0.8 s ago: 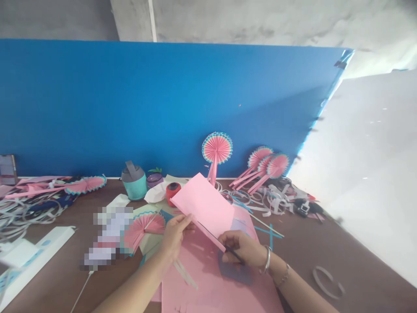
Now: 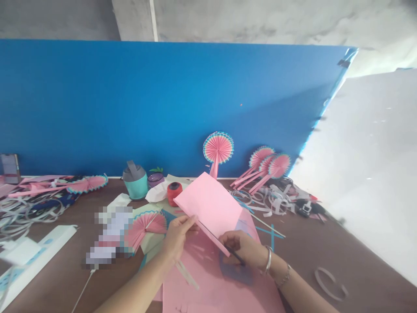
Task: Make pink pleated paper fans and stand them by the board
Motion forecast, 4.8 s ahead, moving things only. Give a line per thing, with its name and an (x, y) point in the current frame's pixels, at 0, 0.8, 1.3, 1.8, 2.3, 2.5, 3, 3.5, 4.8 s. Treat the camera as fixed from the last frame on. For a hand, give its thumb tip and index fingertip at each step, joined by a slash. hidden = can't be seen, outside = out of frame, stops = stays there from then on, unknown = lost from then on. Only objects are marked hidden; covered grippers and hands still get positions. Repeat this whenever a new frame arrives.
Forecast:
pink paper sheet: (209, 205) (209, 205) (209, 205) (210, 208) (212, 212) (214, 213) (217, 213) (218, 214) (222, 217)
narrow pink paper strip: (210, 235) (210, 236) (211, 239) (212, 237) (214, 240) (216, 243) (217, 243) (220, 244) (224, 251)

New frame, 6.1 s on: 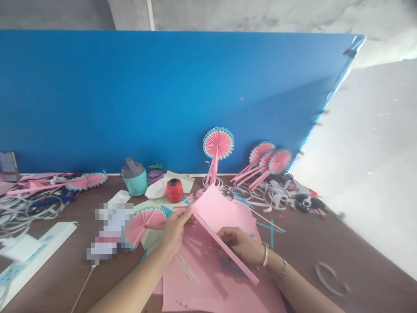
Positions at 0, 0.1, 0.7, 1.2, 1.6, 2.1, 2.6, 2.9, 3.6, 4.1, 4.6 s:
black-handled scissors: (220, 238) (220, 238) (219, 238) (218, 238) (218, 239) (218, 239) (218, 239) (222, 242) (234, 220) stops
narrow pink paper strip: (225, 246) (225, 246) (227, 249) (227, 252) (227, 252) (229, 256) (231, 259) (227, 262) (222, 238) (217, 235) (218, 237)
left hand: (195, 209)/(194, 214) (195, 210)/(194, 214) (197, 210)/(196, 216) (198, 210)/(196, 218) (198, 210)/(196, 218) (200, 212)/(197, 222) (202, 213)/(198, 224) (206, 218)/(202, 228) (192, 209)/(187, 212) (197, 212)/(191, 217) (198, 211)/(191, 218)
right hand: (217, 255)/(219, 247) (217, 256)/(219, 246) (218, 256)/(218, 246) (215, 255)/(218, 246) (216, 256)/(217, 245) (215, 256)/(216, 246) (214, 254)/(216, 246) (213, 251)/(216, 244) (240, 226)/(237, 223) (225, 222)/(220, 226) (222, 233)/(222, 238)

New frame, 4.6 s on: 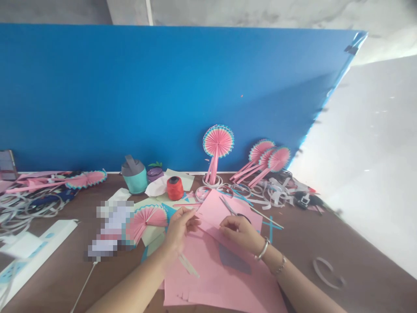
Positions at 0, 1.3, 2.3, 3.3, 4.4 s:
narrow pink paper strip: (218, 233) (208, 210) (212, 230) (230, 234) (230, 234)
pink pleated fan with blue edge: (145, 222) (145, 222) (151, 217) (197, 216) (200, 218)
left hand: (198, 209)/(192, 215) (178, 196)/(175, 198) (145, 221)/(153, 220) (197, 216)/(201, 215) (199, 218)/(207, 213)
right hand: (222, 229)/(222, 234) (238, 205)/(235, 206) (217, 217)/(212, 220) (245, 199)/(236, 196) (232, 193)/(233, 197)

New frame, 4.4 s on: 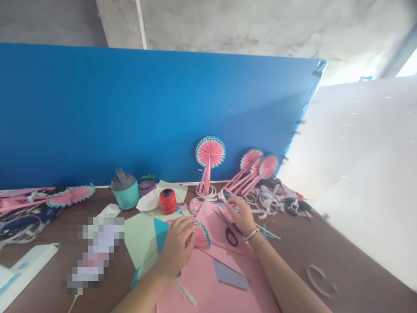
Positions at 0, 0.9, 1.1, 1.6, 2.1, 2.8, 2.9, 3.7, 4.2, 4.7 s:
pink pleated fan with blue edge: (194, 234) (188, 241) stops
thin white tape roll: (228, 199) (218, 215) (225, 204) (233, 198) (229, 201) (216, 213) (214, 216) (209, 219) (210, 215) (211, 215)
left hand: (193, 232)/(202, 226) (204, 216)/(211, 205) (192, 187)/(193, 189) (151, 170)/(151, 173) (123, 199)/(122, 201) (196, 213)/(200, 207) (195, 214)/(199, 208) (193, 214)/(193, 218) (190, 214)/(182, 210) (188, 214)/(180, 210)
right hand: (226, 203)/(226, 207) (228, 204)/(231, 209) (236, 199)/(239, 202) (244, 196)/(246, 199) (239, 197)/(240, 200) (220, 218)/(219, 218) (217, 221)/(217, 221) (209, 221)/(211, 233) (211, 219)/(210, 227) (213, 219)/(211, 227)

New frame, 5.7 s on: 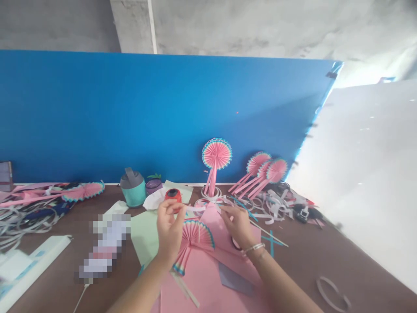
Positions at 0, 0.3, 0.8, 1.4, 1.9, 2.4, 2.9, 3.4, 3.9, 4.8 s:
pink pleated fan with blue edge: (192, 239) (192, 239) (192, 239) (194, 236) (212, 227) (192, 220) (191, 218) (192, 218) (195, 218) (198, 219)
thin white tape roll: (226, 205) (219, 215) (227, 210) (230, 216) stops
small piece of white tape: (199, 208) (205, 216) (217, 207) (214, 212) (220, 204) (203, 223) (200, 225) stops
left hand: (183, 207)/(175, 204) (197, 215)/(193, 209) (193, 220)/(192, 215) (183, 246)/(192, 244) (210, 230)/(205, 222) (196, 222)/(188, 216) (197, 222)/(187, 215) (198, 222)/(188, 216) (199, 224)/(190, 217) (200, 225)/(192, 218)
right hand: (225, 213)/(221, 214) (215, 221)/(211, 217) (221, 213)/(220, 213) (208, 228)/(209, 210) (218, 212)/(228, 198) (206, 226)/(208, 233) (202, 230)/(205, 239) (204, 231)/(205, 239) (203, 231)/(205, 239) (203, 227)/(208, 241)

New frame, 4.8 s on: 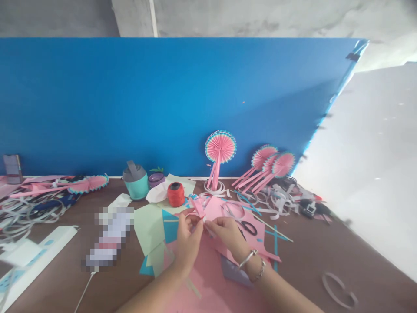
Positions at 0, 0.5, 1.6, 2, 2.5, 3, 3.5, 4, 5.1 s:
pink pleated fan with blue edge: (200, 213) (200, 213) (197, 212) (194, 210) (192, 210) (190, 209) (189, 208) stops
small piece of white tape: (204, 220) (205, 220) (204, 222) (204, 221) (203, 219) (203, 219) (201, 217) (197, 212) (196, 211)
left hand: (203, 218)/(194, 211) (205, 219)/(194, 210) (199, 217)/(188, 208) (197, 214)/(185, 207) (196, 212)/(183, 206) (197, 211)/(183, 204) (196, 209)/(183, 204) (192, 207)/(180, 201) (190, 206)/(178, 202)
right hand: (205, 220)/(211, 234) (205, 220)/(211, 234) (204, 226)/(207, 235) (206, 226)/(211, 220) (207, 224)/(210, 223) (207, 223)/(210, 224) (208, 221)/(211, 224) (217, 216)/(209, 213) (215, 221)/(208, 215)

